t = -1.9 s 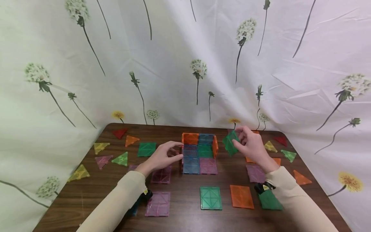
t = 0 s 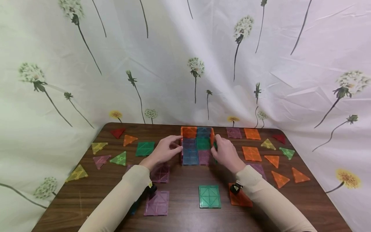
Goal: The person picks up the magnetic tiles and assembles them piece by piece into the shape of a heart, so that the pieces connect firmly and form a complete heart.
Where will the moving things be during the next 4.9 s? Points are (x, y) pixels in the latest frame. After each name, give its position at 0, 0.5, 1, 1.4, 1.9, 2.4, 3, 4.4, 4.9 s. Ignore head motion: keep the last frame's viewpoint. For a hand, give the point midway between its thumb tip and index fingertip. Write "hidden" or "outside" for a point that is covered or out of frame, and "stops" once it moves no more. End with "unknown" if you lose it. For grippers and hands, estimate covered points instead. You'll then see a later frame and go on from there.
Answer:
purple square tile: (234, 133) (234, 133) (234, 133) (231, 133) (234, 133) (220, 131) (203, 149) (205, 156) (206, 157)
left hand: (175, 142) (174, 140) (174, 144) (174, 145) (174, 145) (174, 144) (173, 144) (172, 144) (146, 148)
right hand: (206, 145) (209, 135) (224, 131) (224, 136) (226, 130) (215, 128) (195, 146) (199, 156) (201, 156)

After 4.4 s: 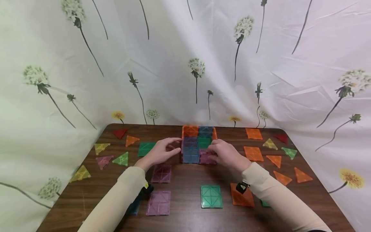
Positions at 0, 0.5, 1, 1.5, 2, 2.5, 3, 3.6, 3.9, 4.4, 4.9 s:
green square tile: (146, 149) (150, 149) (151, 148) (164, 147) (191, 159) stops
left hand: (173, 144) (148, 149) (148, 147) (160, 145) (189, 157) (190, 155) (183, 154) (180, 152) (176, 146) stops
right hand: (200, 156) (202, 156) (206, 156) (206, 156) (207, 155) (207, 155) (207, 155) (216, 146) (231, 136) (243, 135) (244, 135)

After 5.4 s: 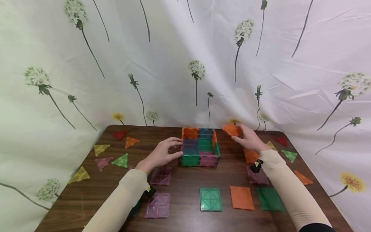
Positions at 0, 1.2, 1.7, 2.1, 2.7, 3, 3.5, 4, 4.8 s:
orange square tile: (232, 130) (207, 134) stops
purple square tile: (162, 177) (162, 177) (162, 177) (162, 176) (163, 169) (164, 152) (188, 135) (192, 134) (191, 133)
left hand: (176, 149) (175, 149) (162, 157) (157, 176) (157, 171) (159, 154) (182, 137) (188, 134) (178, 139)
right hand: (226, 131) (203, 133) (205, 132) (204, 132) (205, 133) (204, 133) (205, 133) (206, 132) (228, 140)

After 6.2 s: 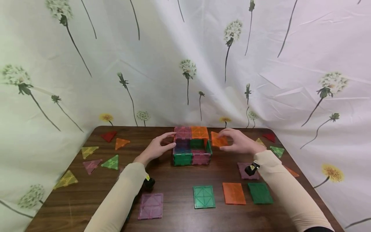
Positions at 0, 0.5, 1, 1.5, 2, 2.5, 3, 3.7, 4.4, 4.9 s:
multicolored magnetic tile box: (192, 146) (192, 146) (192, 146) (192, 146) (192, 146) (192, 146) (192, 146) (192, 146) (192, 143) (191, 134)
purple square tile: (201, 159) (201, 159) (201, 159) (201, 159) (201, 159) (201, 159) (201, 159) (201, 159) (200, 157) (199, 147)
green square tile: (183, 159) (183, 159) (183, 159) (183, 159) (183, 159) (183, 159) (183, 159) (183, 159) (183, 157) (184, 147)
orange square tile: (199, 133) (199, 133) (199, 133) (199, 133) (199, 133) (199, 133) (199, 133) (199, 133) (200, 131) (198, 123)
purple square tile: (183, 133) (183, 133) (183, 133) (183, 133) (183, 133) (183, 133) (183, 133) (183, 133) (184, 130) (183, 123)
orange square tile: (219, 139) (201, 144) (201, 145) (200, 145) (201, 145) (201, 145) (201, 145) (201, 145) (201, 142) (199, 133)
purple square tile: (121, 172) (121, 172) (121, 172) (121, 172) (135, 178) (147, 161) (182, 143) (187, 145) (184, 143) (183, 134)
left hand: (168, 138) (168, 138) (167, 140) (148, 162) (128, 182) (140, 164) (174, 145) (182, 149) (174, 147) (174, 139)
right hand: (211, 144) (194, 147) (194, 147) (195, 148) (195, 148) (195, 147) (195, 147) (195, 147) (196, 147) (194, 136)

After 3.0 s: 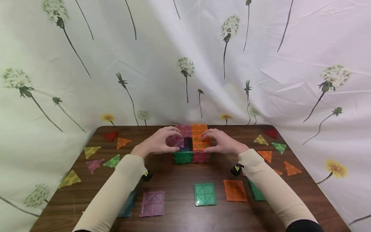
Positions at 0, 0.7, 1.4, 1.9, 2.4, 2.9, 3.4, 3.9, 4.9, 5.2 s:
multicolored magnetic tile box: (192, 144) (192, 144) (192, 141) (191, 132) stops
purple square tile: (201, 157) (201, 157) (200, 155) (199, 145) stops
green square tile: (183, 158) (183, 158) (183, 155) (184, 145) stops
orange square tile: (199, 130) (199, 130) (199, 129) (197, 121) stops
purple square tile: (184, 130) (184, 130) (183, 128) (182, 121) stops
orange square tile: (201, 143) (201, 143) (200, 141) (199, 131) stops
purple square tile: (176, 141) (184, 143) (183, 142) (182, 132) stops
light green triangle tile: (113, 162) (113, 162) (113, 162) (113, 162) (113, 162) (113, 162) (113, 162) (122, 159) (146, 162) (156, 162)
left hand: (173, 144) (182, 148) (173, 146) (173, 137) (173, 137) (153, 146) (115, 160) (121, 161) (139, 165) (150, 165)
right hand: (195, 146) (195, 145) (196, 145) (194, 134) (195, 134) (214, 138) (236, 143) (247, 144) (253, 154) (251, 154)

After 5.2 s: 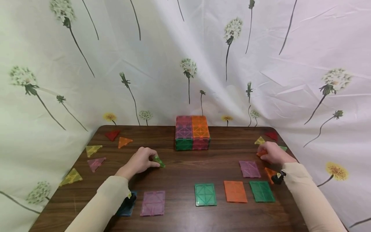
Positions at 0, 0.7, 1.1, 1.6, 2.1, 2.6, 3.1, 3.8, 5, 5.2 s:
light green triangle tile: (158, 161) (183, 161) (188, 160) (189, 160) (193, 158) (195, 157) (200, 157) stops
orange triangle tile: (261, 153) (216, 151) (197, 157) (196, 160) (200, 162) (203, 161) (207, 161) stops
orange triangle tile: (124, 141) (124, 141) (124, 141) (124, 141) (124, 141) (126, 141) (128, 141) (127, 145) (165, 158) (172, 160)
left hand: (151, 164) (176, 165) (181, 164) (182, 164) (177, 159) (135, 146) (123, 141) (121, 146) (158, 155) (165, 158)
right hand: (251, 155) (205, 151) (188, 157) (189, 160) (194, 163) (199, 163) (204, 163) stops

